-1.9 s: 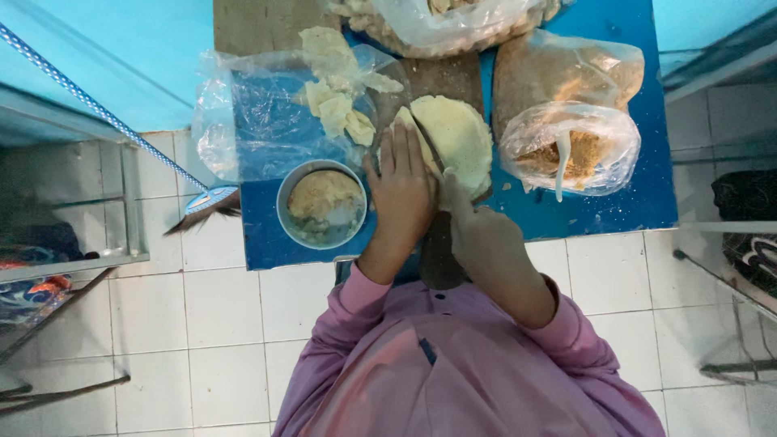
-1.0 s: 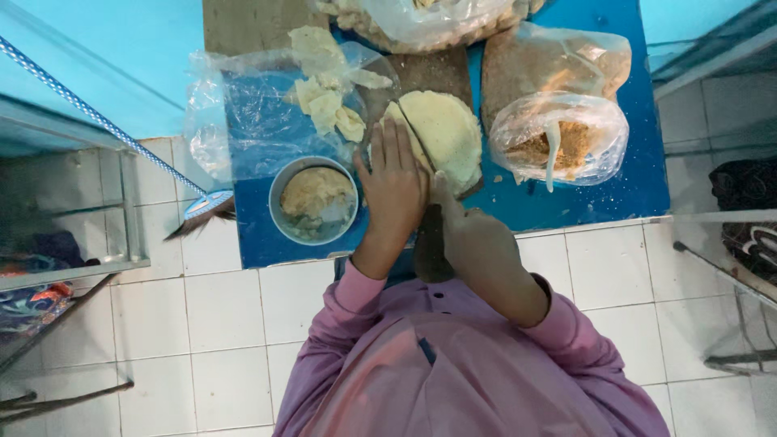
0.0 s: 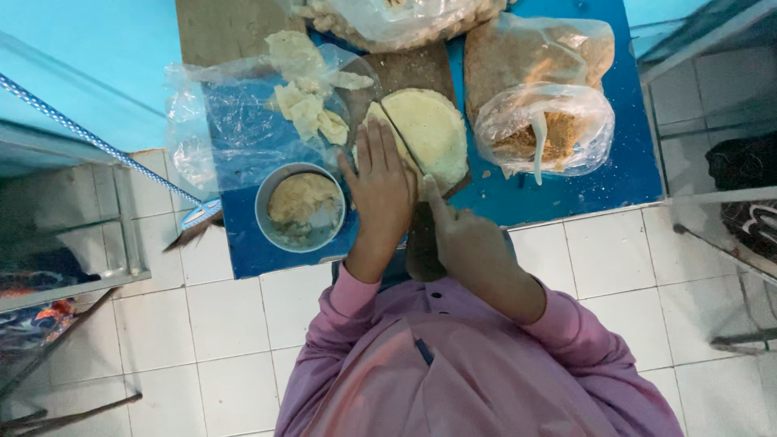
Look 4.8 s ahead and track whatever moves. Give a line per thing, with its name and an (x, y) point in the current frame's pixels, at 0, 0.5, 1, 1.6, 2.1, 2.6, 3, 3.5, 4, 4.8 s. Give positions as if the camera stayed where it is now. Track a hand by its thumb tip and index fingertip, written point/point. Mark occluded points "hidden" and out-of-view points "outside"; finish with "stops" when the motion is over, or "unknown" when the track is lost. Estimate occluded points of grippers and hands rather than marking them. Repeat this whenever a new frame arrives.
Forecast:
knife with wooden handle: (419, 168) (414, 166) (413, 165) (412, 160) (415, 165) (423, 185) (426, 184) (422, 179) (429, 191) (424, 196)
half-round stack of pastry wrappers: (380, 127) (378, 130) (378, 128) (376, 125) (376, 127) (376, 130) (377, 130) (377, 130) (380, 142) (378, 146)
left hand: (404, 165)/(380, 122) (402, 161)/(378, 120) (403, 158)/(378, 114) (403, 158)/(375, 116) (400, 162)/(374, 119) (396, 165)/(371, 120) (397, 160)/(371, 118) (398, 164)/(371, 120) (391, 171)/(368, 130) (389, 179)/(367, 134)
right hand: (447, 228)/(432, 179) (436, 222)/(427, 175) (437, 223)/(428, 172) (436, 218)/(428, 170) (441, 222)/(430, 178) (453, 246)/(440, 198) (454, 245)/(441, 197) (451, 238)/(433, 192) (455, 242)/(446, 197) (449, 255)/(439, 206)

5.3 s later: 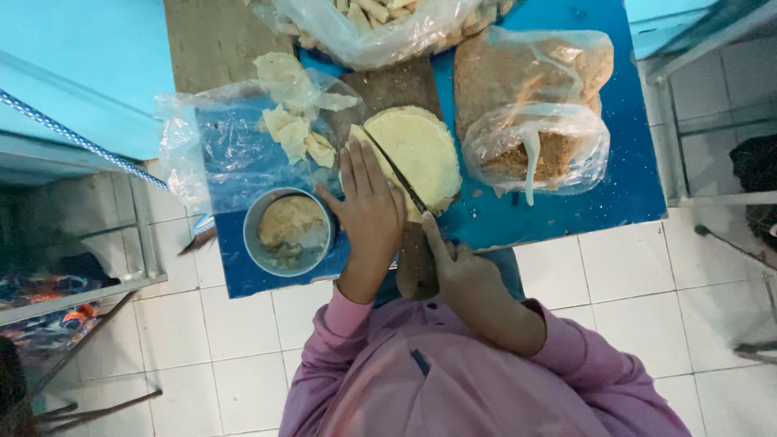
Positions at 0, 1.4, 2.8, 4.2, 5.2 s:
knife with wooden handle: (420, 206) (420, 203) (400, 168) (642, 152) (592, 195)
left hand: (388, 185)/(360, 144) (380, 188)/(356, 146) (394, 181)/(367, 142) (388, 169)/(371, 143) (440, 214)/(426, 188)
right hand: (445, 255)/(428, 210) (443, 256)/(431, 211) (420, 212)/(405, 165) (629, 200)/(724, 164) (484, 217)/(479, 176)

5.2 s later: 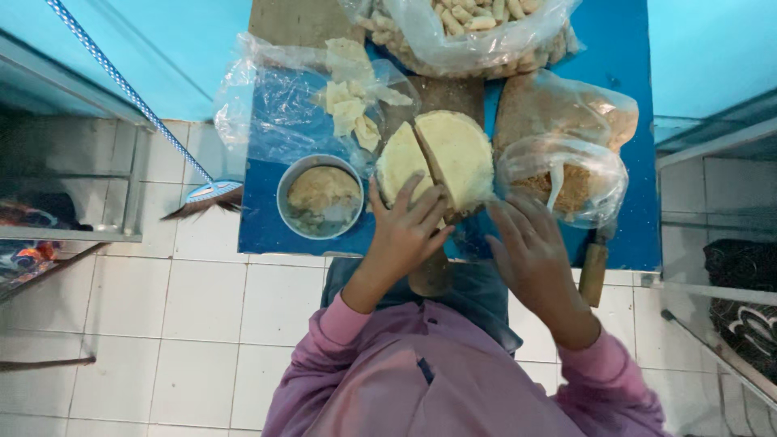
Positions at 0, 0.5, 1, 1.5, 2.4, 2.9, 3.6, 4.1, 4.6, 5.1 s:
half-round stack of pastry wrappers: (403, 166) (413, 165) (417, 165) (417, 163) (414, 165) (416, 174) (421, 191) (434, 195) (338, 101) (343, 105)
quarter wedge of pastry wrappers: (452, 137) (454, 135) (451, 135) (445, 134) (435, 134) (409, 125) stops
quarter wedge of pastry wrappers: (467, 185) (470, 170) (473, 167) (467, 175) (466, 174) (463, 191) stops
round bowl of paste: (321, 197) (321, 197) (321, 197) (321, 197) (321, 197) (321, 197) (322, 201) (313, 202) (302, 202) (302, 202)
left hand: (449, 229)/(443, 201) (455, 227)/(453, 205) (455, 229)/(455, 208) (459, 232)/(456, 201) (448, 230)/(445, 202) (438, 231)/(434, 214) (369, 221)/(303, 171) (378, 241)/(301, 176) (400, 260)/(370, 236) (432, 226)/(425, 203)
right hand: (492, 239)/(500, 197) (465, 212)/(456, 155) (469, 207)/(453, 158) (477, 205)/(467, 149) (460, 234)/(455, 182) (442, 161)/(425, 129) (428, 184)/(363, 148) (449, 177)/(381, 155) (352, 99)/(307, 17) (415, 95)/(409, 69)

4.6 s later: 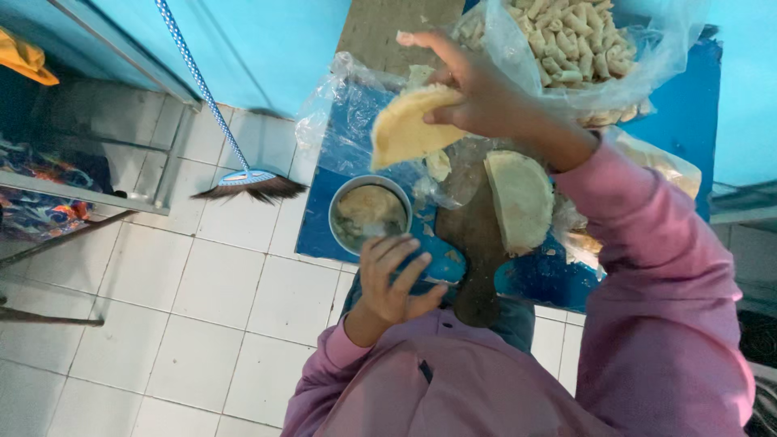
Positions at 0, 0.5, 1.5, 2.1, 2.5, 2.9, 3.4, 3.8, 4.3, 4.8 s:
knife with wooden handle: (671, 327) (671, 327) (671, 327) (671, 327) (671, 327) (671, 327) (674, 311) (552, 259) (520, 251) (518, 249)
quarter wedge of pastry wrappers: (517, 178) (517, 178) (527, 181) (567, 192) (534, 212) (539, 213) (536, 210) (538, 210) (532, 211) (529, 206)
quarter wedge of pastry wrappers: (523, 226) (523, 226) (524, 227) (513, 223) (487, 225) (492, 224) (464, 213) stops
left hand: (445, 284)/(424, 257) (476, 254)/(474, 231) (509, 226)/(488, 192) (504, 218)/(499, 199) (471, 199)/(464, 186) (479, 218)/(475, 193) (496, 256)/(500, 211) (481, 263)/(483, 218) stops
right hand: (425, 123)/(400, 43) (482, 127)/(480, 103) (490, 180)/(476, 114) (540, 190)/(553, 109) (507, 196)/(517, 142) (599, 229)/(633, 195) (635, 321)/(700, 296) (522, 311)/(542, 269) (496, 304)/(513, 260) (500, 301)/(512, 257)

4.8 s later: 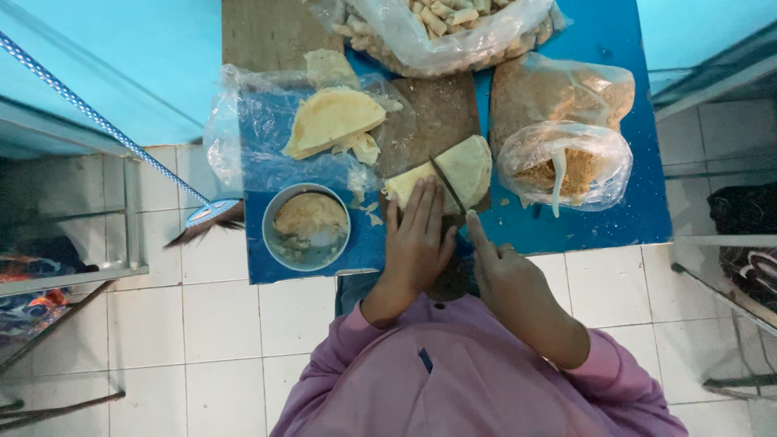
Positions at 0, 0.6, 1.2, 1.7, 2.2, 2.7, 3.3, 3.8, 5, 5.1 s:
knife with wooden handle: (463, 214) (459, 205) (446, 190) (446, 189) (450, 193) (475, 229) (477, 223) (465, 219) (453, 209) (463, 226)
quarter wedge of pastry wrappers: (413, 189) (411, 184) (408, 181) (405, 179) (406, 183) (419, 189) (415, 197) (415, 201) (427, 203) (426, 201)
left hand: (451, 230)/(437, 186) (440, 228)/(435, 183) (438, 232)/(435, 182) (434, 227)/(432, 178) (432, 229)/(431, 181) (426, 187)/(396, 154) (414, 197)/(395, 170) (411, 203)/(398, 178) (421, 202)/(411, 182) (421, 199)/(409, 183)
right hand: (479, 262)/(476, 215) (478, 257)/(467, 206) (460, 239)/(454, 192) (456, 232)/(454, 187) (462, 246)/(456, 200) (490, 285)/(488, 234) (489, 280)/(485, 230) (472, 275)/(468, 228) (474, 272)/(467, 223) (479, 285)/(474, 234)

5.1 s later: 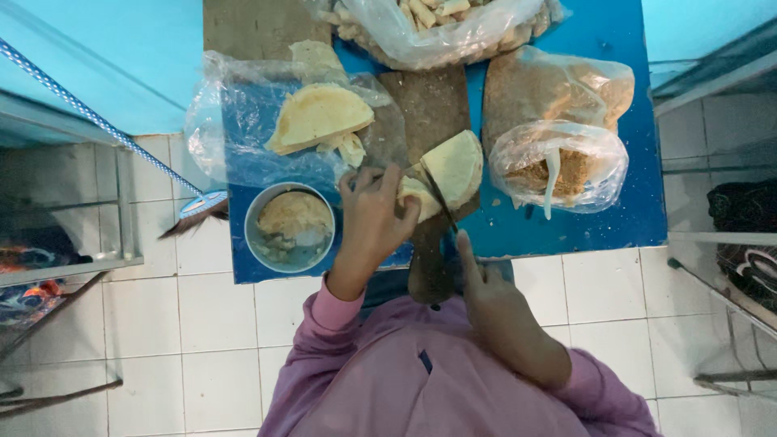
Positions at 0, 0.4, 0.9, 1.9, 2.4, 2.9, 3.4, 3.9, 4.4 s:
knife with wooden handle: (454, 226) (455, 231) (453, 231) (462, 241) (511, 224) (545, 211) (637, 206) (604, 191) (618, 198)
quarter wedge of pastry wrappers: (455, 165) (455, 165) (455, 165) (455, 165) (455, 165) (455, 165) (455, 165) (456, 167) (473, 172)
quarter wedge of pastry wrappers: (418, 198) (415, 195) (413, 195) (413, 194) (410, 196) (409, 212) (428, 162) (433, 162) (458, 160)
left hand: (412, 196)/(401, 180) (406, 195)/(397, 178) (404, 194)/(393, 176) (401, 189)/(406, 157) (403, 185)/(399, 161) (395, 214)/(403, 191) (433, 145)/(421, 138) (440, 166)/(410, 150) (466, 177)/(448, 144)
right hand: (471, 283)/(467, 232) (479, 295)/(472, 243) (483, 298)/(474, 247) (483, 300)/(487, 250) (519, 268)/(530, 224) (549, 252)/(569, 212) (622, 246)/(694, 211) (581, 228)/(655, 190) (631, 217)/(708, 170)

